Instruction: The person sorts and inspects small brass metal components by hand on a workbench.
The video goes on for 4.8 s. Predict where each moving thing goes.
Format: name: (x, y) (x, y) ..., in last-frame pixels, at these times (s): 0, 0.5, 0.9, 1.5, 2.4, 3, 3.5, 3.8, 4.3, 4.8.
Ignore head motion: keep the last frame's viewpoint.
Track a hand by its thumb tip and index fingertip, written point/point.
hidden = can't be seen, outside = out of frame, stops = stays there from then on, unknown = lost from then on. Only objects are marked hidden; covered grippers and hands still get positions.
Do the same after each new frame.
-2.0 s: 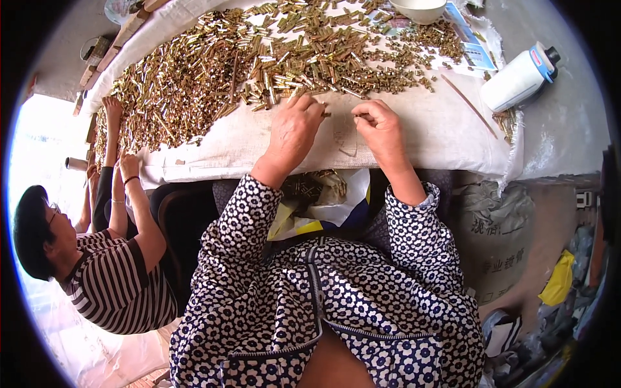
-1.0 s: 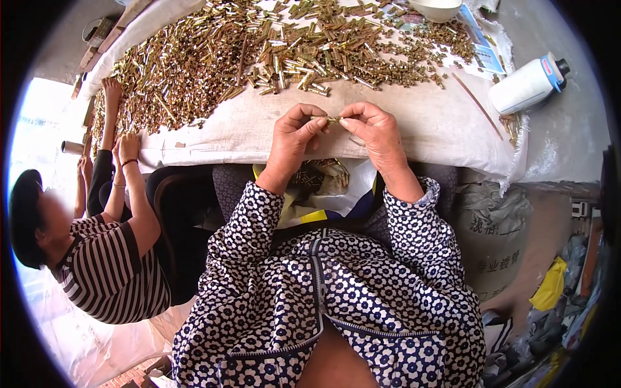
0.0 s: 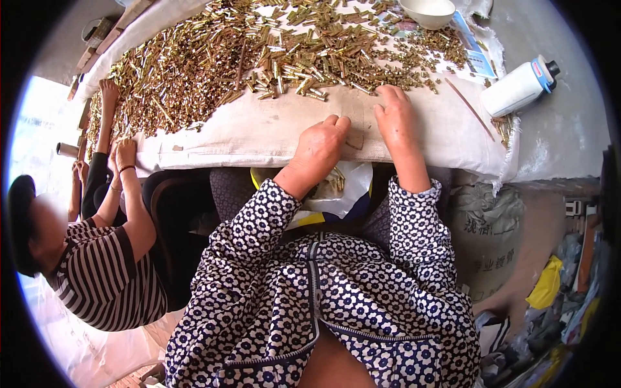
brass sleeve tube: (317, 94) (321, 97) (301, 103) (315, 124) (312, 127) hidden hidden hidden hidden hidden
small brass cone nut: hidden hidden (355, 113) (329, 127) (324, 129) hidden hidden hidden hidden hidden
brass sleeve tube: hidden hidden hidden hidden hidden hidden hidden (312, 106) (317, 126) (317, 128)
small brass cone nut: hidden hidden (330, 107) (330, 107) (330, 107) hidden hidden hidden (327, 124) (324, 129)
left hand: (340, 133)/(339, 131) (311, 102)/(316, 97) (308, 104)/(310, 101) (307, 120)/(311, 118) (307, 126)/(309, 122) (324, 128)/(326, 127) (299, 89)/(300, 89) (310, 113)/(310, 108) (312, 131)/(312, 128) (315, 127)/(315, 125)
right hand: (379, 106)/(379, 93) (369, 107)/(367, 102) (358, 115)/(355, 109) (333, 131)/(333, 124) (330, 134)/(329, 127) (341, 115)/(335, 102) (349, 121)/(343, 116) (348, 116)/(344, 110) (330, 128)/(329, 121) (331, 133)/(329, 130)

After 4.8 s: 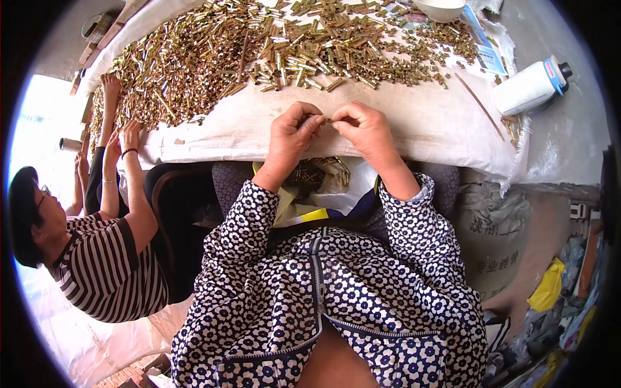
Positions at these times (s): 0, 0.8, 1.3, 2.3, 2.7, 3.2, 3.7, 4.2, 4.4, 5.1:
brass sleeve tube: (335, 84) (335, 84) (330, 96) (323, 117) (324, 120) hidden hidden hidden hidden hidden
small brass cone nut: hidden hidden (376, 101) (333, 117) (330, 121) hidden hidden hidden hidden hidden
small brass cone nut: hidden hidden hidden (382, 95) (382, 95) hidden hidden hidden hidden (337, 118)
left hand: (321, 119)/(321, 116) (338, 139)/(336, 129) (322, 102)/(323, 94) (316, 118)/(317, 117) (320, 119)/(319, 118) (338, 123)/(340, 120) (319, 106)/(321, 105) (293, 105)/(297, 108) (288, 77)/(290, 78) (317, 127)/(318, 119)
right hand: (337, 124)/(335, 121) (406, 99)/(408, 85) (378, 102)/(375, 94) (337, 121)/(337, 116) (337, 125)/(336, 120) (386, 100)/(384, 93) (374, 103)/(371, 98) (372, 105)/(368, 101) (372, 107)/(370, 104) (338, 120)/(337, 115)

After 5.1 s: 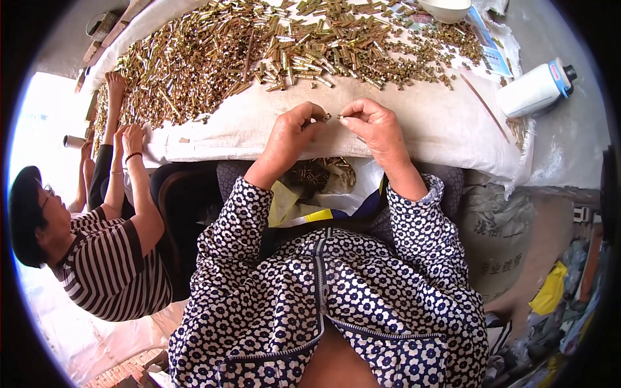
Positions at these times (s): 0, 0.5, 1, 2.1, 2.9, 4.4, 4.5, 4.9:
brass sleeve tube: hidden hidden hidden hidden (325, 111) (325, 148) (325, 148) hidden
left hand: (322, 127)/(323, 119) (325, 126)/(323, 122) (322, 120)/(319, 115) (364, 89)/(373, 85) (317, 106)/(322, 104) (335, 144)/(333, 137) (332, 142)/(332, 136) (321, 86)/(327, 81)
right hand: (343, 120)/(342, 115) (341, 123)/(340, 117) (340, 122)/(337, 117) (395, 99)/(392, 92) (347, 119)/(346, 116) (396, 101)/(394, 88) stops

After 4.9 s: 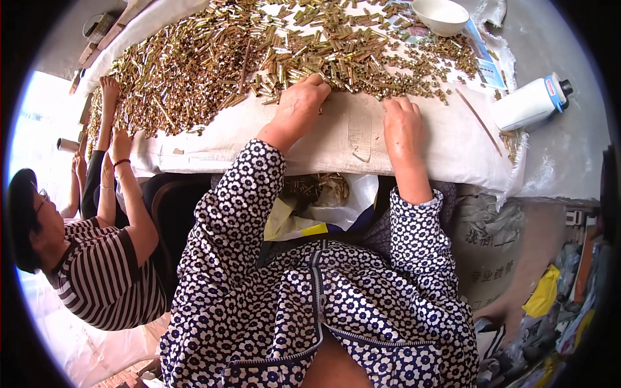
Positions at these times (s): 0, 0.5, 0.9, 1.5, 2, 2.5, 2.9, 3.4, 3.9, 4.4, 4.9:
brass sleeve tube: hidden hidden hidden hidden hidden (300, 90) (311, 126) (321, 134) (316, 134) hidden hidden
small brass cone nut: hidden hidden hidden hidden hidden hidden (339, 130) (330, 133) (327, 134) hidden hidden
left hand: (317, 98)/(322, 94) (310, 121)/(313, 117) (310, 127)/(314, 127) (332, 143)/(334, 138) (299, 115)/(304, 114) (301, 96)/(296, 88) (306, 132)/(308, 124) (316, 137)/(314, 134) (313, 136)/(311, 131) (332, 144)/(338, 139) (317, 149)/(316, 143)
right hand: (392, 111)/(389, 103) (339, 135)/(335, 129) (331, 139)/(331, 132) (348, 140)/(346, 137) (392, 112)/(390, 101) (373, 118)/(373, 113) (344, 133)/(342, 127) (334, 137)/(333, 131) (332, 137)/(331, 131) (352, 138)/(348, 135) (341, 121)/(342, 109)

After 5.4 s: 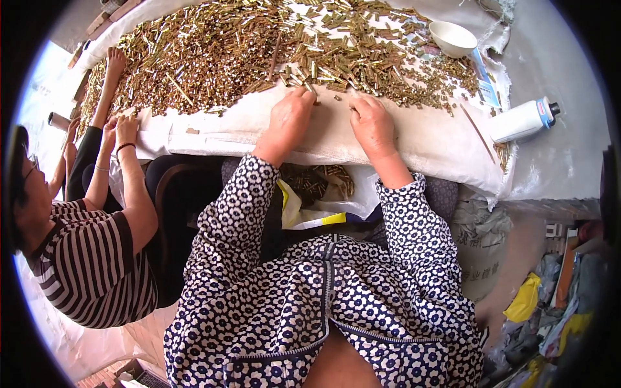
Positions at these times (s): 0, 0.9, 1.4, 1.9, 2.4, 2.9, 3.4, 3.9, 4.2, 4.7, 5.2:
brass sleeve tube: (316, 109) (337, 130) (341, 133) (342, 132) hidden hidden hidden hidden hidden hidden hidden
small brass cone nut: (351, 107) (349, 130) (352, 131) (353, 134) hidden hidden hidden hidden hidden hidden hidden
brass sleeve tube: hidden hidden hidden hidden hidden hidden hidden (335, 109) (333, 112) (330, 117) (345, 135)
left hand: (309, 107)/(310, 103) (328, 133)/(329, 128) (334, 136)/(333, 131) (334, 133)/(334, 128) (348, 143)/(352, 138) (337, 92)/(342, 91) (334, 91)/(352, 81) (318, 94)/(327, 88) (334, 109)/(336, 104) (334, 124)/(334, 120) (340, 139)/(343, 134)
right hand: (356, 112)/(354, 107) (348, 130)/(347, 126) (350, 133)/(349, 128) (349, 134)/(349, 132) (385, 124)/(385, 117) (395, 114)/(398, 105) (388, 116)/(386, 111) (391, 117)/(390, 113) (390, 120)/(389, 115) (385, 127)/(383, 123) (359, 139)/(358, 132)

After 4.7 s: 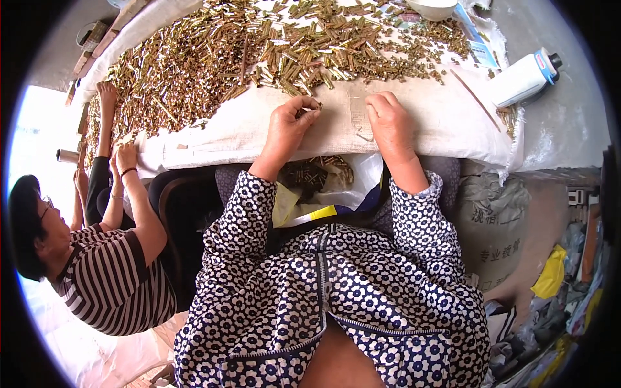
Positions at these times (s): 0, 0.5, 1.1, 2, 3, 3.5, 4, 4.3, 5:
brass sleeve tube: (312, 108) (329, 123) (329, 124) hidden hidden hidden hidden hidden hidden
small brass cone nut: hidden hidden hidden hidden (339, 105) (335, 119) (327, 123) (327, 123) hidden
left hand: (318, 114)/(317, 110) (325, 128)/(327, 123) (325, 128)/(325, 124) (345, 131)/(347, 130) (319, 111)/(316, 106) (316, 110)/(318, 105) (308, 113)/(312, 113) (312, 115)/(315, 114) (331, 116)/(329, 117)
right hand: (372, 108)/(369, 104) (344, 124)/(342, 118) (342, 127)/(340, 123) (370, 103)/(369, 93) (345, 107)/(342, 101) (339, 122)/(336, 117) (334, 127)/(331, 122) (334, 126)/(331, 120) (388, 87)/(387, 77)

